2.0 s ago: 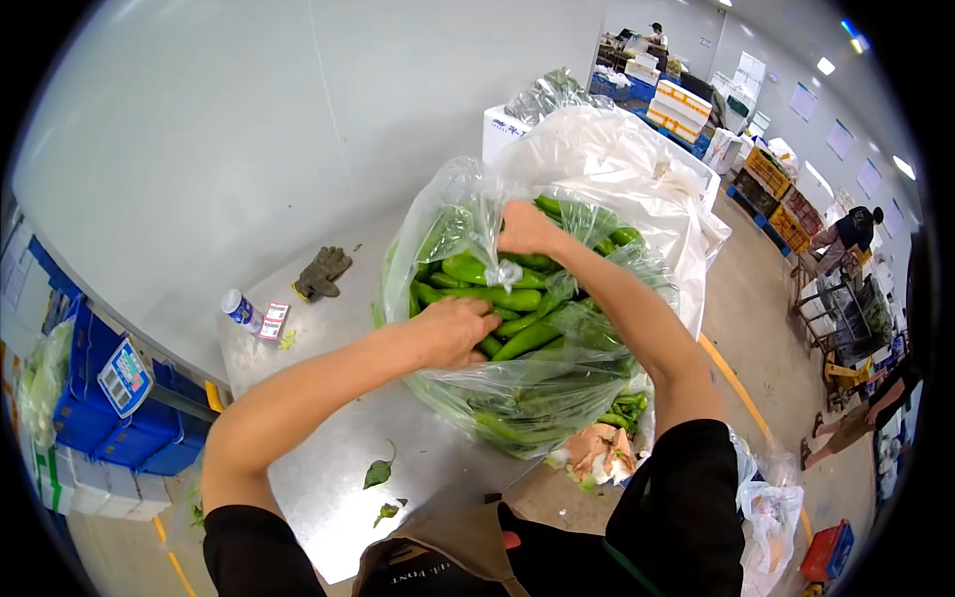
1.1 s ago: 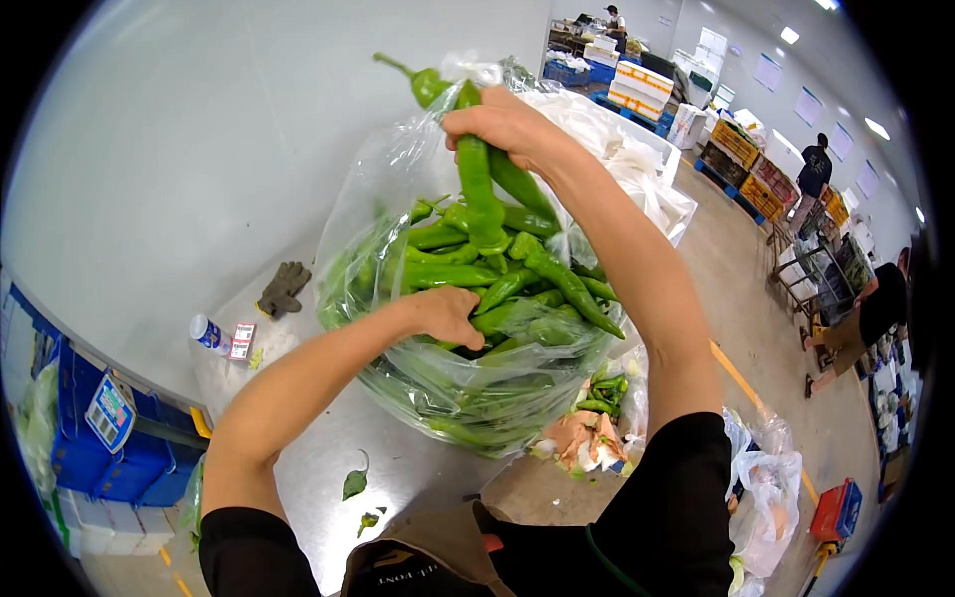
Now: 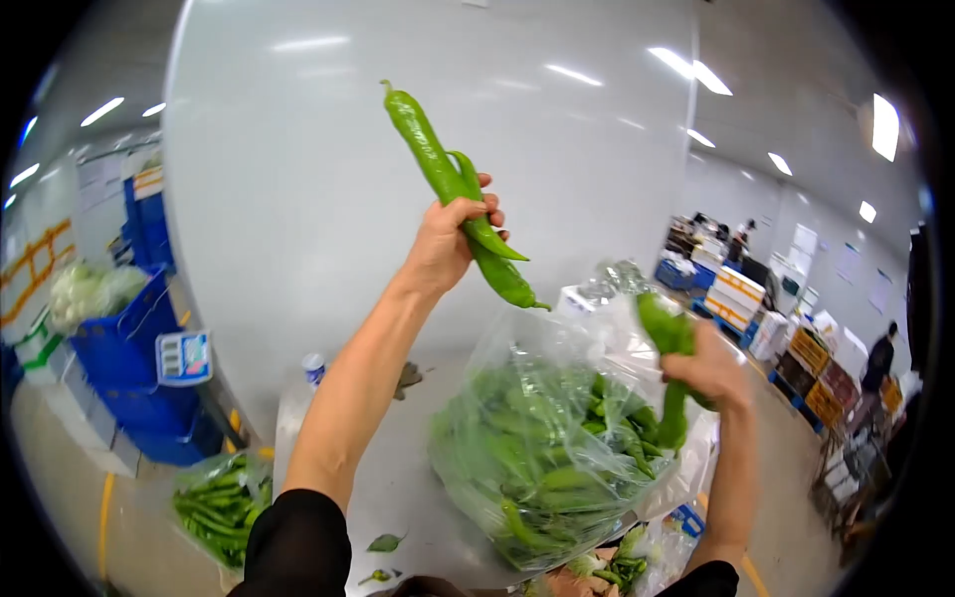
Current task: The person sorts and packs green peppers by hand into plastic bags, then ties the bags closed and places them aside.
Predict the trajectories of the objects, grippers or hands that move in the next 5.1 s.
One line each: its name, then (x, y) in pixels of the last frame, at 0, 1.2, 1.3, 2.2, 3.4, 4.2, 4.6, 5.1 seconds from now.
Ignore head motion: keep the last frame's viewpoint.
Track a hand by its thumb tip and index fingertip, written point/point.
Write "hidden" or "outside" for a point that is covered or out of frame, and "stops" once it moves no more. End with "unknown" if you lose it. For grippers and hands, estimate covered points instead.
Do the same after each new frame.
bunch of long green peppers: (671, 358) (240, 522) (240, 532) (238, 532) hidden hidden hidden hidden
pair of long green peppers: (463, 201) (203, 492) (196, 489) hidden hidden hidden hidden hidden
left hand: (482, 207)/(485, 183) (207, 484)/(214, 495) (197, 486)/(204, 501) (191, 557)/(193, 556) (208, 508)/(200, 519) (208, 531)/(197, 536) (203, 528)/(187, 536) (198, 526)/(180, 533)
right hand: (672, 360)/(677, 346) (216, 504)/(220, 507) (222, 500)/(225, 506) (247, 513)/(262, 522) (586, 429)/(599, 394) (603, 381)/(610, 368) (610, 389)/(615, 363) (582, 443)/(566, 412)

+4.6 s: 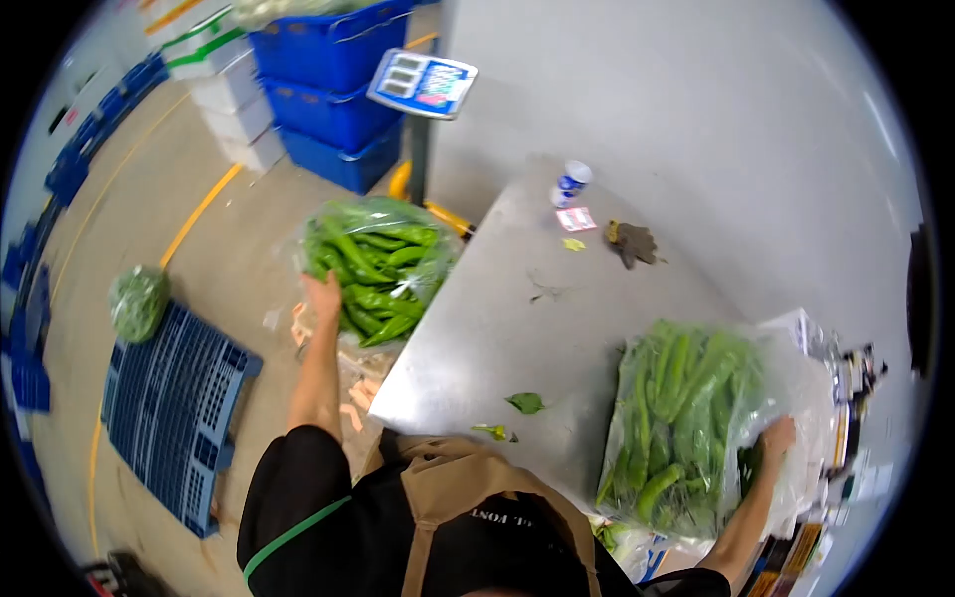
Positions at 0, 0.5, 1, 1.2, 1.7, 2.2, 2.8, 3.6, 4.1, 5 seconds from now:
smaller clear bag of green peppers: (378, 269) (377, 264) (376, 266) (373, 265) (372, 272) (351, 268) (333, 245) (362, 266) (360, 263) (356, 241)
handful of green peppers: hidden (764, 458) (760, 460) (800, 469) (800, 469) (570, 506) (334, 213) (355, 249) hidden hidden
left hand: (329, 270)/(301, 271) (321, 262)/(292, 261) (328, 268)/(308, 260) (321, 260)/(297, 253) (321, 272)/(308, 245) (289, 238)/(284, 218) (285, 184)/(286, 189) (306, 293)/(306, 282) (289, 318)/(291, 316) (289, 233)/(287, 247)
right hand: (767, 428)/(786, 414) (743, 468)/(767, 442) (744, 459)/(767, 437) (797, 462)/(802, 455) (793, 490)/(801, 477) (562, 514)/(591, 466) (342, 225)/(345, 202) (417, 309)/(416, 295) (429, 258)/(429, 237) (447, 213)/(451, 211)

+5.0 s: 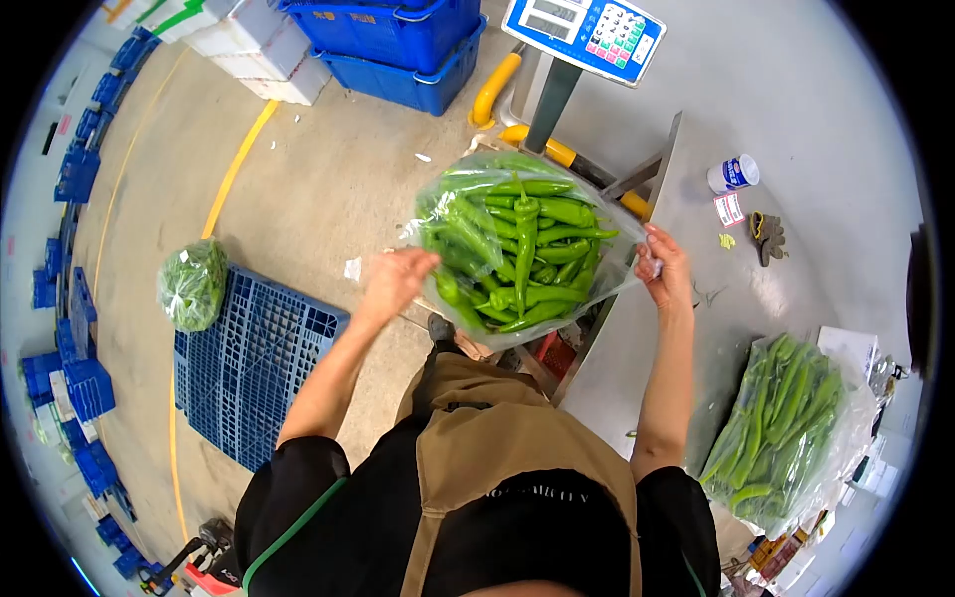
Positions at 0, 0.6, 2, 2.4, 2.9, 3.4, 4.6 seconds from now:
smaller clear bag of green peppers: (519, 248) (513, 253) (503, 214) (493, 220) stops
left hand: (437, 258)/(431, 271) (493, 288)/(501, 258) (382, 130)/(383, 151) (362, 156)/(382, 167) (396, 276)/(319, 209) (398, 203)/(387, 175) (511, 205)/(501, 185)
right hand: (650, 236)/(646, 225) (609, 257)/(606, 249) (620, 166)/(619, 157) (610, 230)/(629, 187) (597, 287)/(650, 212) (579, 218)/(586, 182) (775, 501)/(777, 497)

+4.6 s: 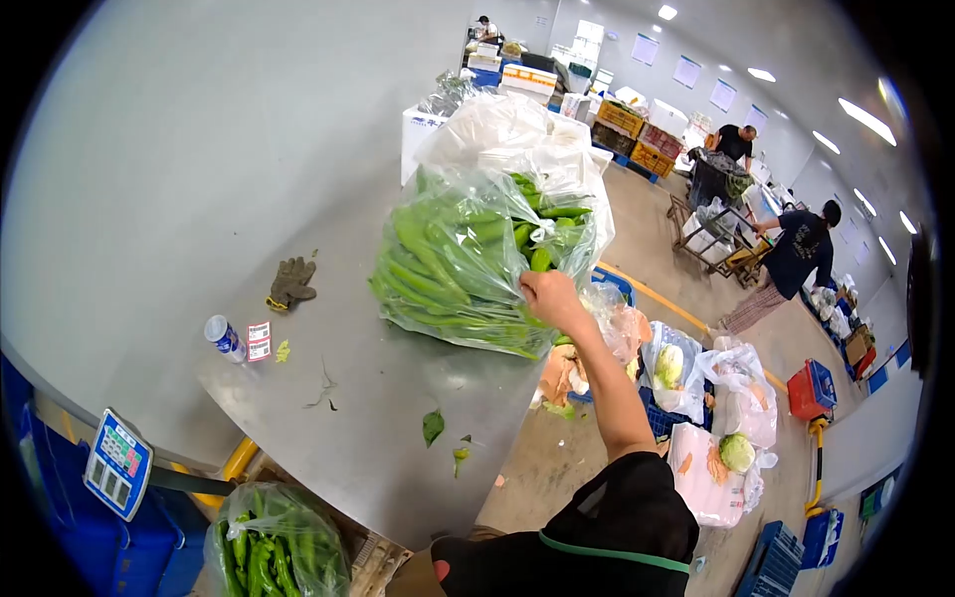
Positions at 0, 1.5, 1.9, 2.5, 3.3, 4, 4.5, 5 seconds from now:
single green pepper: hidden hidden hidden (540, 406) (443, 518) (362, 487) (286, 586) (226, 570)

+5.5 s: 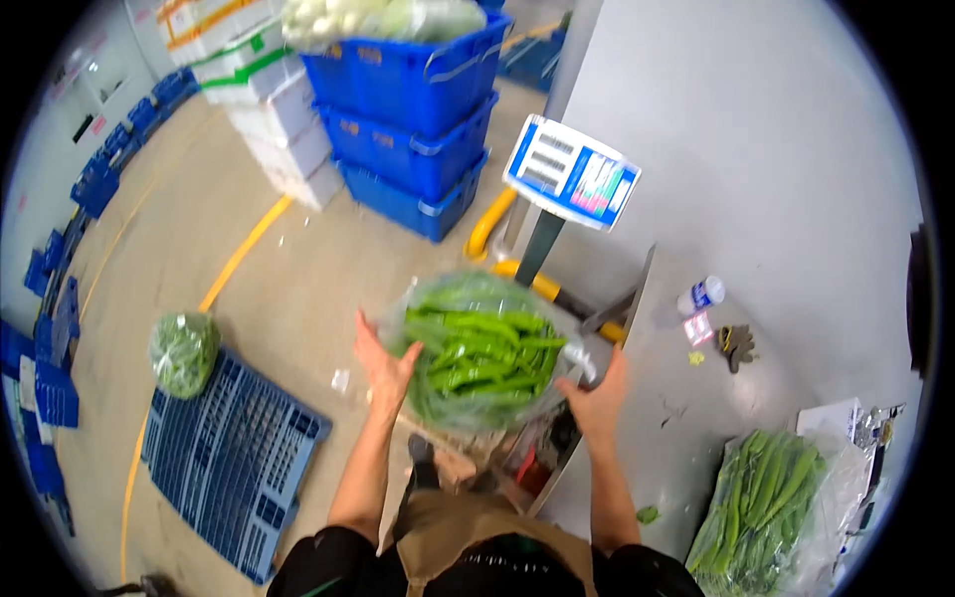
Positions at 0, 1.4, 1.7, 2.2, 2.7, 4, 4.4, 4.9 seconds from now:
left hand: (420, 347)/(365, 313) (492, 309)/(493, 322) (486, 313)/(488, 323) (452, 333)/(454, 332) (460, 360)/(465, 339) (466, 355)/(479, 343) (469, 354)/(485, 340) (489, 355)/(500, 345)
right hand: (563, 380)/(617, 348) (475, 370)/(483, 351) (440, 353)/(444, 332) (464, 335)/(475, 334) (472, 357)/(471, 362) (559, 317)/(567, 314) (544, 320)/(555, 311) (563, 337)/(565, 337)

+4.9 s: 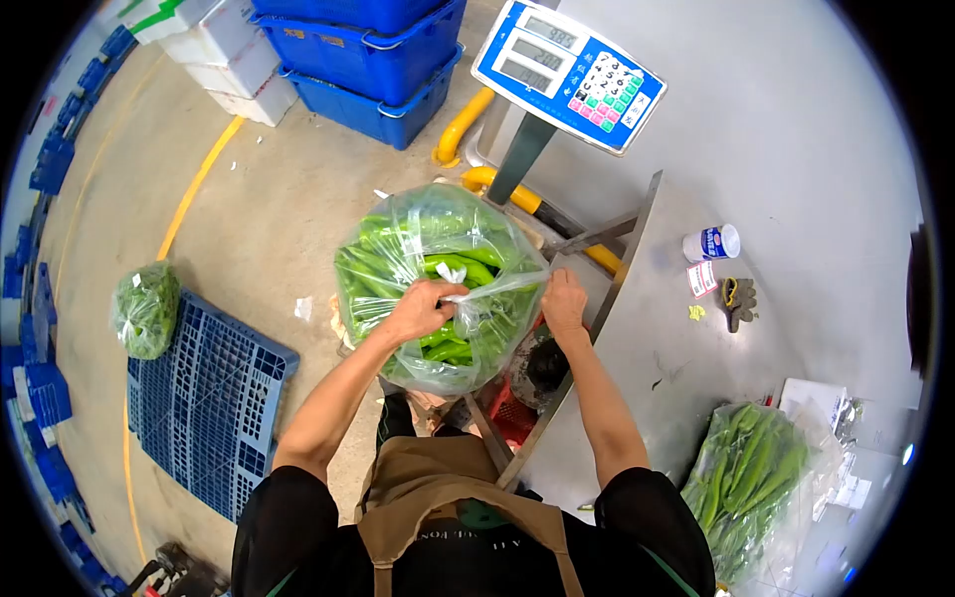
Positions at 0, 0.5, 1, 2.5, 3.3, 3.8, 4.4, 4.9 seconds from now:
smaller clear bag of green peppers: (440, 287) (437, 289) (431, 289) (437, 279) (422, 285) (452, 280) (468, 289) (473, 295)
left hand: (451, 307)/(465, 292) (449, 295)/(458, 287) (437, 286)/(440, 256) (413, 259)/(419, 262) (417, 302)/(414, 310) (417, 277)/(425, 262) (416, 272)/(420, 270) (409, 266)/(414, 263)
right hand: (546, 279)/(549, 279) (533, 280)/(538, 283) (448, 315)/(457, 306) (424, 301)/(422, 301) (427, 301)/(424, 292) (423, 285)/(426, 282) (433, 302)/(438, 298) (464, 361)/(462, 342)

